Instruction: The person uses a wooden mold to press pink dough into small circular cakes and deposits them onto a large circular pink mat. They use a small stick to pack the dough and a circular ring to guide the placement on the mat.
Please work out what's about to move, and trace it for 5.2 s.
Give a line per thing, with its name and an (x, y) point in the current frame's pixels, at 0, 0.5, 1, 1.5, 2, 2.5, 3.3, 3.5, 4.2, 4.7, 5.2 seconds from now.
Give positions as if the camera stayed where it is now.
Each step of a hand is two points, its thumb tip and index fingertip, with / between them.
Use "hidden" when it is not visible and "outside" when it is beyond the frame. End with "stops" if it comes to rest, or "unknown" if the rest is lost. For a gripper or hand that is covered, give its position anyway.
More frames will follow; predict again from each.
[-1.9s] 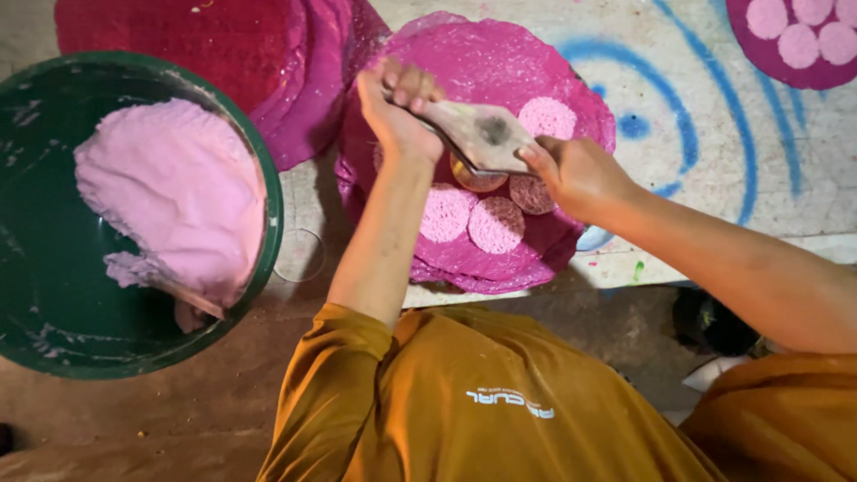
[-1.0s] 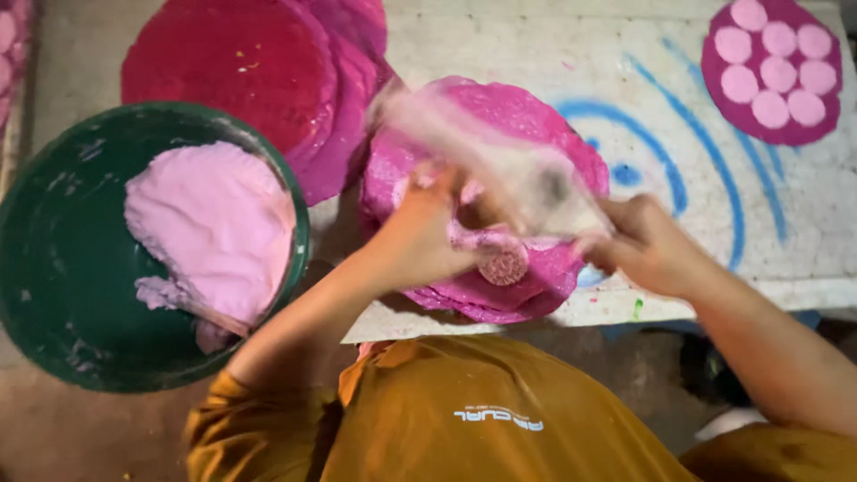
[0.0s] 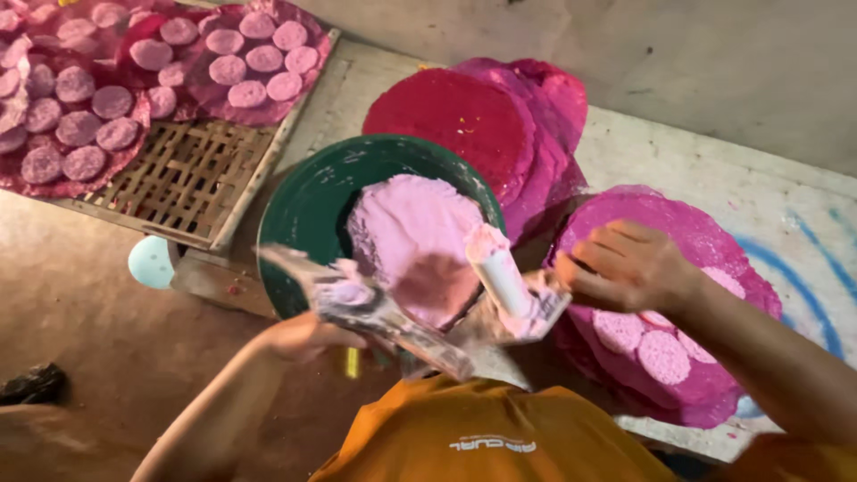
wooden mold with brass tube: (355, 305) (348, 289) (347, 286) (325, 286) (224, 293) (222, 298) (283, 308) (274, 290) (292, 281) (272, 259) (287, 231)
wooden plunger with white peg: (525, 305) (430, 259) (419, 257) (385, 244) (218, 211) (215, 222) (347, 254) (329, 219) (350, 199) (282, 164) (272, 138)
small wooden stick: hidden hidden hidden hidden (333, 279) (345, 241) (455, 281) (411, 278) (543, 234) (354, 229) (390, 257)
left hand: (365, 346)/(394, 321) (356, 332)/(389, 314) (356, 324)/(388, 311) (340, 315)/(353, 304) (261, 279)/(240, 261) (259, 276)/(220, 254) (326, 290)/(334, 276) (289, 276)/(307, 266) (324, 270)/(305, 213) (289, 225)/(263, 206) (312, 229)/(283, 197)
right hand: (572, 270)/(571, 268) (414, 291)/(414, 289) (449, 292)/(421, 300) (437, 278)/(389, 280) (351, 311)/(344, 288) (368, 256)/(356, 249) (365, 307)/(351, 288) (433, 298)/(397, 273) (419, 279)/(403, 258) (376, 263)/(363, 226) (392, 267)/(386, 241)

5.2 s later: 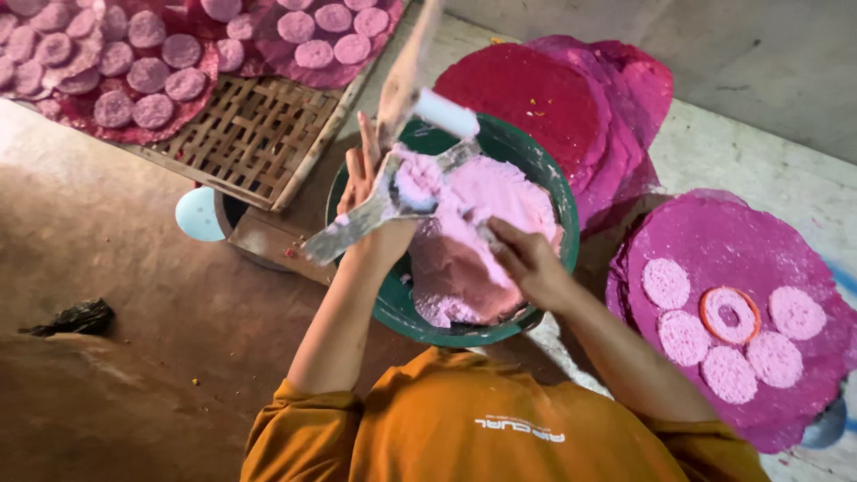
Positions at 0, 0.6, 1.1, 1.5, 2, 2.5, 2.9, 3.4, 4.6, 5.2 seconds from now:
wooden mold with brass tube: (399, 193) (487, 232) (685, 364) (826, 340) (838, 308) (815, 287) (818, 284) outside outside outside
wooden plunger with white peg: (402, 96) (577, 153) (781, 430) outside outside outside outside outside outside outside
small wooden stick: (485, 234) (480, 255) (477, 271) stops
orange ring: (728, 316) (728, 316) (728, 316) (728, 316) (728, 316) (728, 316) (728, 316) (740, 309) (706, 247) (706, 247)
large round pink mat: (730, 311) (730, 311) (730, 311) (730, 311) (730, 311) (730, 311) (730, 311) (730, 311) (702, 317) (754, 310)
left hand: (422, 194)/(402, 158) (496, 280)/(505, 266) (675, 392)/(696, 374) outside (823, 203)/outside (797, 185)/(834, 192) (738, 244)/(752, 259) (745, 310)/(790, 290) (666, 220)/(655, 184) (606, 334)/(577, 288)
right hand: (494, 244)/(490, 217) (539, 247)/(548, 193) (778, 443)/(803, 410) outside outside outside outside/(846, 328) outside outside outside

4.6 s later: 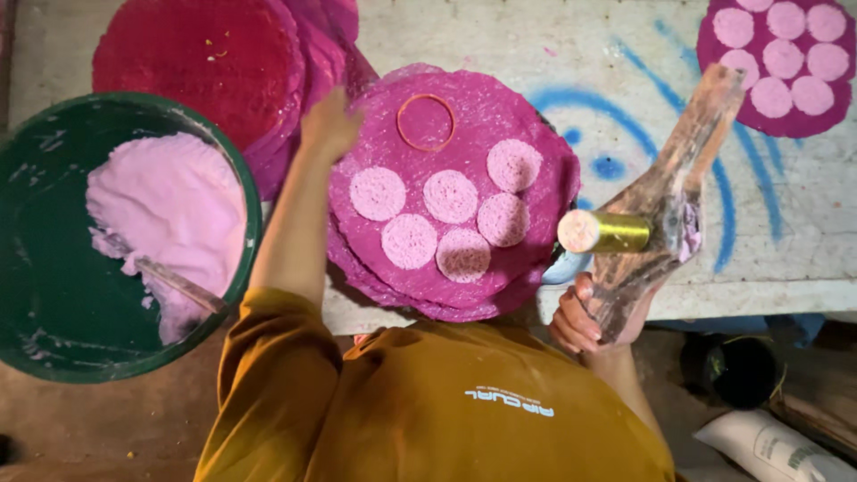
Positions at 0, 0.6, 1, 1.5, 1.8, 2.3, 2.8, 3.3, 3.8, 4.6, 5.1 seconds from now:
wooden mold with brass tube: (643, 230) (635, 196) (634, 192) (648, 200) (639, 191) (610, 167) (614, 189) (436, 217) (368, 233) (355, 217) (384, 210)
wooden plunger with white peg: (688, 201) (687, 214) (688, 214) (707, 223) (697, 213) (669, 196) (681, 220) (507, 195) (394, 197) (382, 193) (405, 181)
orange ring: (424, 122) (424, 122) (386, 224) (376, 215) (376, 215) (376, 215) (388, 242) (400, 244) stops
large round pink mat: (453, 190) (434, 187) stops
small pink dough cake: (450, 197) (450, 197) (450, 197) (466, 185) (459, 196) hidden hidden hidden hidden hidden hidden
left hand: (373, 116)/(345, 82) (354, 270)/(304, 243) (386, 213)/(370, 182) (453, 202)/(469, 165) (445, 204)/(460, 174) (222, 228)/(170, 173) (359, 230)/(353, 226) (305, 172)/(364, 123) (228, 183)/(255, 177) (229, 161)/(259, 161) (267, 146)/(289, 153)
right hand: (626, 282)/(584, 298) (685, 268)/(577, 260) (689, 264)/(582, 246) (700, 276)/(583, 252) (694, 265)/(579, 246) (682, 239)/(570, 223) (686, 267)/(574, 245) (541, 227)/(498, 247) (440, 201)/(491, 241) (419, 204)/(444, 217) (444, 194)/(476, 212)

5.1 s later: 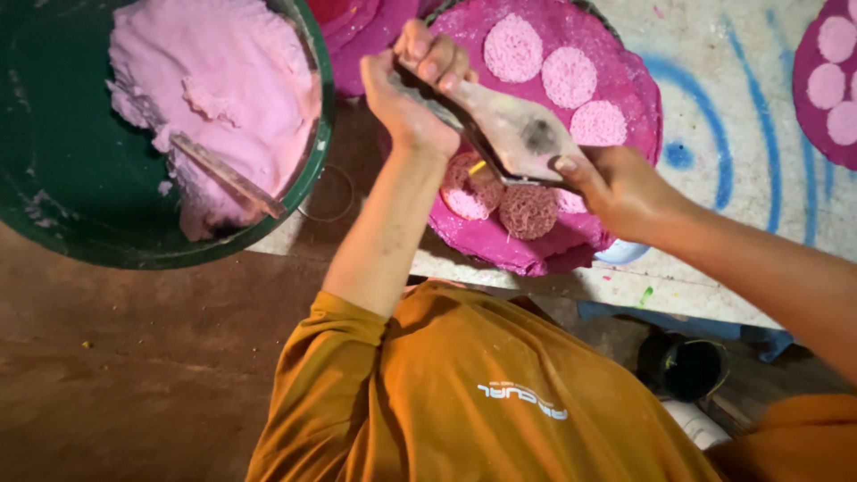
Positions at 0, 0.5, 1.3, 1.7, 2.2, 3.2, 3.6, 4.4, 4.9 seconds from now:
wooden mold with brass tube: (489, 158) (490, 150) (464, 418) (296, 277) (381, 240) (360, 245) (212, 226) (89, 260) (122, 250)
wooden plunger with white peg: (525, 134) (524, 133) outside (546, 446) (486, 222) (462, 222) (297, 108) (85, 127) (135, 112)
orange ring: (471, 186) (471, 186) (471, 186) (471, 186) (471, 186) (471, 186) (471, 186) (470, 209) (449, 211)
left hand: (390, 44)/(413, 60) (403, 41)/(421, 62) (487, 444)/(520, 389) (333, 321)/(365, 299) (397, 293)/(415, 281) (373, 291)/(382, 283) (269, 253)/(261, 213) (179, 244)/(177, 242) (192, 242)/(202, 233)
right hand: (559, 161)/(574, 190) (556, 163)/(561, 176) outside/(571, 403) (603, 447)/(602, 396) (552, 248)/(576, 209) (483, 302)/(491, 324) (441, 203)/(439, 201) (449, 240)/(514, 159) (431, 248)/(492, 166)

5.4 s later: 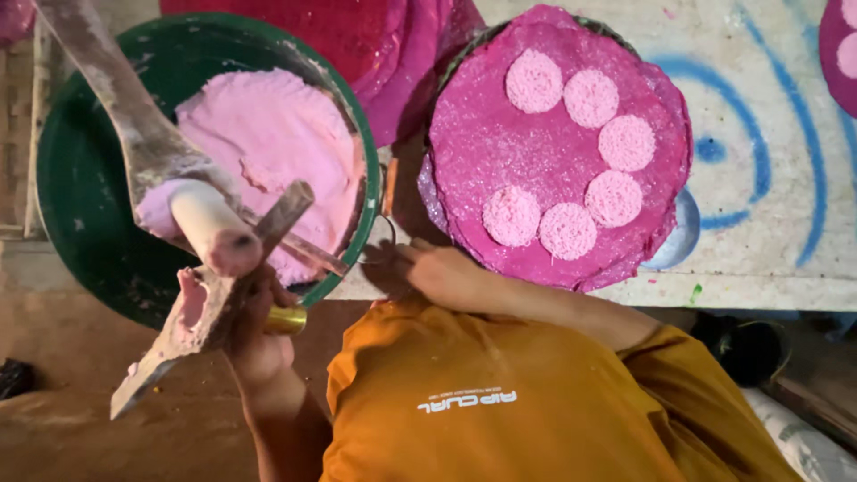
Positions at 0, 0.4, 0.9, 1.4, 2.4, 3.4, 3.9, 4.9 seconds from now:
wooden mold with brass tube: (208, 308) (195, 309) (206, 285) (260, 262) (79, 346) (131, 242) (133, 257) (146, 279)
wooden plunger with white peg: (181, 191) (152, 198) (171, 171) (229, 159) outside (39, 145) (67, 143) (131, 163)
small wooden stick: (305, 250) (305, 250) (305, 250) (328, 248) (359, 245) (287, 275) (296, 203) (166, 246)
white ring: (372, 241) (384, 275) (459, 166) stops
small pink dough cake: (512, 216) (512, 216) (503, 211) (436, 210) hidden hidden hidden hidden
left hand: (265, 296)/(251, 267) (250, 296)/(246, 267) (267, 269)/(247, 245) (300, 240)/(250, 198) (99, 304)/(4, 295) (137, 218)/(68, 200) (137, 227)/(43, 199) (196, 251)/(180, 242)
right hand: (415, 274)/(404, 263) (410, 300)/(400, 294) (492, 235)/(520, 171) (465, 231)/(456, 190) (393, 258)/(381, 249) (306, 274)/(276, 258) (321, 202)/(292, 186) (241, 256)/(195, 243)

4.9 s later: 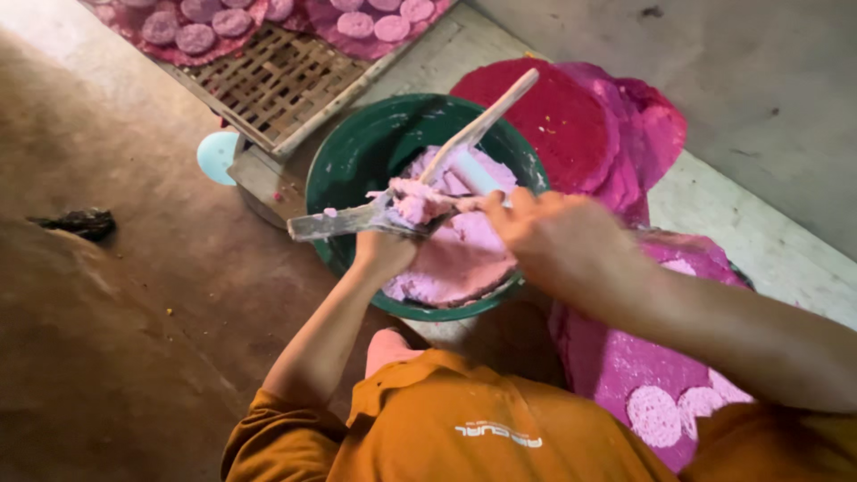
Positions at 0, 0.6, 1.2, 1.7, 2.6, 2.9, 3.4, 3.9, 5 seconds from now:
wooden mold with brass tube: (395, 214) (354, 206) (401, 191) (396, 205) (403, 228) (391, 230) (415, 236) (405, 222) (478, 278)
wooden plunger with white peg: (455, 150) (373, 132) (416, 86) (458, 139) (469, 169) (443, 165) (459, 133) (437, 122) (587, 243)
small wooden stick: (479, 204) (484, 210) (479, 222) (515, 207) (608, 216) (615, 252) (431, 199) (438, 210) hidden
left hand: (434, 219)/(434, 208) (405, 191)/(407, 168) (416, 177)/(406, 146) (409, 175)/(415, 129) (428, 230)/(436, 194) (414, 235)/(404, 196) (422, 198)/(399, 155) (415, 198)/(390, 150) (476, 307)/(499, 272)
right hand: (524, 237)/(503, 213) (552, 236)/(520, 207) (490, 239)/(484, 205) (562, 221)/(533, 202) (505, 246)/(500, 236) (516, 260)/(514, 251) (452, 260)/(449, 240) (490, 254)/(469, 220) (530, 247)/(541, 207)

